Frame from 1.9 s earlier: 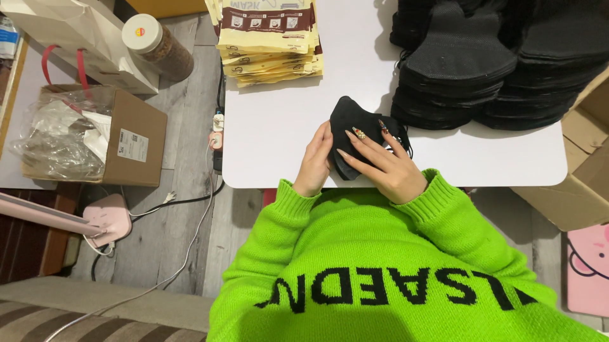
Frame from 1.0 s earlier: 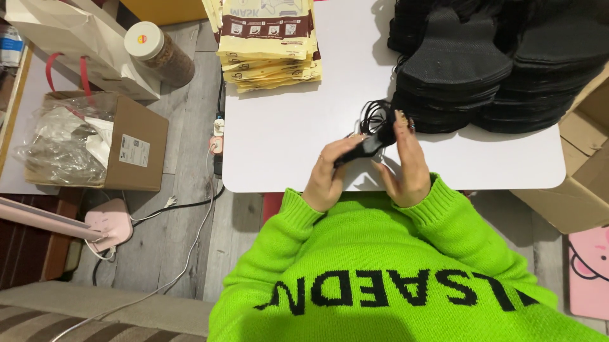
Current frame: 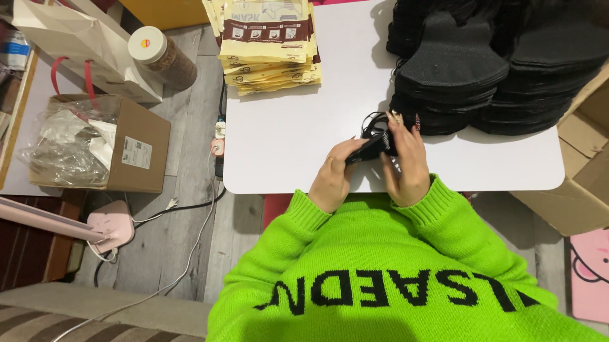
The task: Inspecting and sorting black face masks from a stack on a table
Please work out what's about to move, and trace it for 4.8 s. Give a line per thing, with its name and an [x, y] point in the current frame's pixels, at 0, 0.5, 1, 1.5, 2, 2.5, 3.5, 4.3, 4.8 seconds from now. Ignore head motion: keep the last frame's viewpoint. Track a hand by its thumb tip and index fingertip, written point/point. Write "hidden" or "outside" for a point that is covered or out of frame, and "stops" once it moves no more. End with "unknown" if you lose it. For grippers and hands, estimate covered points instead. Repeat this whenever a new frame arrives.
bundle of black face masks: [371, 147] [371, 152] [373, 153] [363, 143] [363, 146] [363, 146] [356, 144] [345, 144] [344, 143]
black face mask: [453, 57] [453, 57] [453, 57] [453, 57] [451, 58] [449, 62] [392, 137] [367, 144] [367, 141]
left hand: [354, 158]/[362, 141] [356, 161]/[360, 142] [354, 157]/[358, 136] [341, 142]/[349, 134] [341, 143]/[349, 133] [341, 143]/[350, 132] [330, 141]/[340, 131] stops
right hand: [381, 151]/[394, 126] [382, 151]/[395, 127] [387, 146]/[396, 133] [443, 108]/[459, 93] [448, 87]/[466, 60] [460, 83]/[476, 71] [415, 147]/[418, 151] [372, 165]/[357, 162] [376, 167]/[358, 161]

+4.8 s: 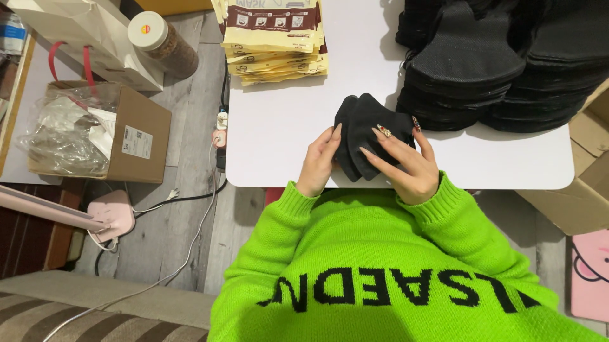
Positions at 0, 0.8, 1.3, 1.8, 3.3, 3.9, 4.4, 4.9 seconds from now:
bundle of black face masks: [348, 137] [347, 136] [347, 137] [347, 136] [368, 139] [369, 139] [368, 139] [375, 144]
left hand: [335, 135]/[344, 125] [335, 133]/[345, 124] [335, 134]/[345, 124] [336, 135]/[346, 125] [335, 133]/[349, 120] [336, 133]/[351, 118] [349, 137]/[357, 122] [357, 153]/[359, 128]
right hand: [384, 162]/[365, 155] [389, 151]/[372, 149] [387, 151]/[370, 151] [384, 151]/[370, 152] [379, 156]/[357, 155] [380, 155]/[359, 156] [382, 158]/[360, 155] [378, 150]/[402, 124]

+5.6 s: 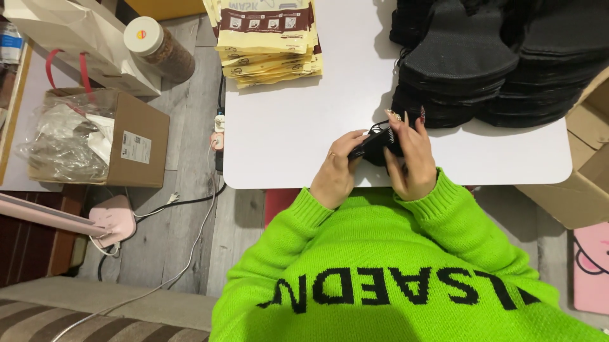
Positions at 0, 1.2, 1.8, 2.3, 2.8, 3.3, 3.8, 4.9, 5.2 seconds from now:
bundle of black face masks: [377, 145] [367, 142] [367, 142] [365, 141] [346, 136] [361, 137] [363, 136] [382, 152] [381, 153]
black face mask: [460, 48] [460, 48] [460, 49] [538, 65] [380, 140] [365, 135] [364, 135] hidden hidden
left hand: [361, 155]/[363, 137] [344, 137]/[351, 127] [344, 136]/[352, 125] [342, 134]/[350, 125] [334, 131]/[340, 115] [330, 134]/[338, 117] [330, 134]/[336, 115] [367, 162]/[368, 143] [363, 160]/[368, 144]
right hand: [384, 148]/[399, 122] [476, 77]/[487, 55] [473, 78]/[488, 62] [550, 78]/[556, 85] [398, 169]/[373, 165] [366, 168]/[343, 163] [355, 178]/[339, 160] [388, 154]/[397, 128] [390, 152]/[397, 129]

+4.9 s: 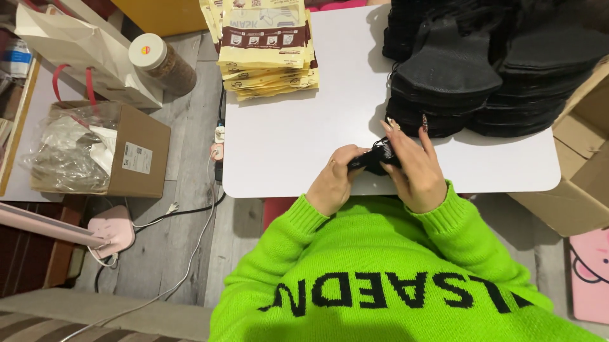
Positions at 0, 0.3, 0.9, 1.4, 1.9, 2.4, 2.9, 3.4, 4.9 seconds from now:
bundle of black face masks: [375, 158] [375, 158] [368, 155] [362, 150] [363, 150] [363, 150] [363, 150] [348, 149] [343, 150]
black face mask: [448, 62] [448, 62] [448, 62] [442, 63] [442, 60] [447, 57] [467, 131] [385, 148] [368, 142]
left hand: [362, 167]/[362, 150] [357, 165]/[362, 150] [351, 151]/[356, 139] [341, 143]/[348, 137] [342, 144]/[351, 138] [343, 144]/[351, 138] [342, 144]/[351, 138] [341, 144]/[347, 131] [333, 145]/[341, 132]
right hand: [381, 159]/[388, 134] [383, 158]/[389, 135] [411, 141]/[422, 121] [443, 96]/[453, 75] [451, 90]/[464, 84] [475, 81]/[477, 83] [496, 147]/[492, 151] [389, 185]/[368, 173] [374, 162]/[361, 160]

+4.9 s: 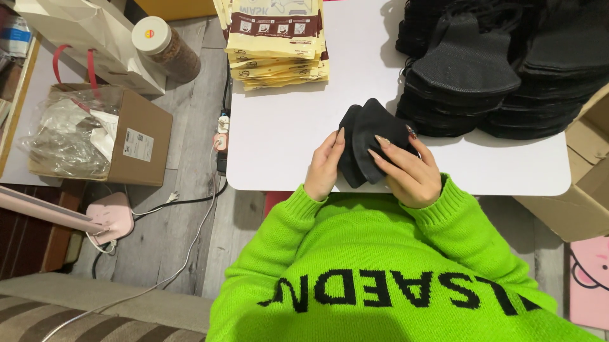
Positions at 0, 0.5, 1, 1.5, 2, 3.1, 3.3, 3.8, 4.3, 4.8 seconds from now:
bundle of black face masks: [350, 146] [356, 146] [366, 145] [364, 144] [375, 154] [376, 158] [374, 156] [373, 149] stops
black face mask: [380, 140] [371, 145] [368, 145] hidden hidden hidden hidden hidden hidden hidden
left hand: [340, 141]/[349, 128] [333, 141]/[339, 127] [335, 141]/[341, 126] [351, 149]/[350, 129] [366, 164]/[371, 144] [368, 165]/[364, 139] [363, 157]/[368, 140] [352, 141]/[360, 139] stops
right hand: [384, 160]/[371, 158] [379, 168]/[361, 164] [374, 171]/[356, 168] [377, 178]/[369, 159] [387, 155]/[395, 133] [402, 149]/[407, 132] [399, 147]/[403, 131] [462, 93]/[480, 68] [460, 93]/[489, 64] [494, 85]/[501, 82]

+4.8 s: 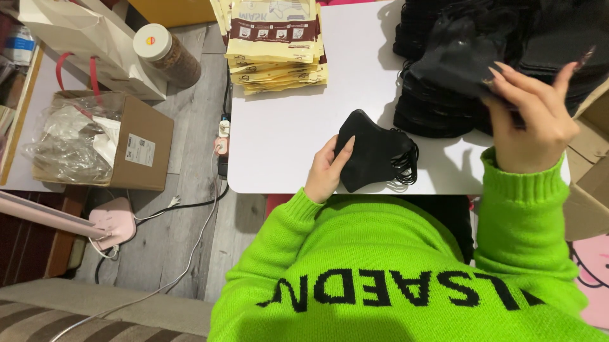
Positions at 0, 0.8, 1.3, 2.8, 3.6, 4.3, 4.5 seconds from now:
bundle of black face masks: [373, 150] [349, 149] [348, 149] [348, 149] [347, 149] [350, 148] [353, 148]
black face mask: [459, 63] [381, 146] [378, 147] [378, 148] [377, 147] stops
left hand: [351, 143]/[360, 137] [348, 142]/[355, 130] [347, 143]/[354, 129] [347, 146]/[353, 131] [335, 142]/[345, 126] stops
right hand: [490, 85]/[497, 82] [381, 177]/[360, 168] [383, 169]/[363, 162] [379, 168]/[364, 166] [378, 166]/[366, 162] [375, 165]/[360, 161] [375, 165]/[357, 160]

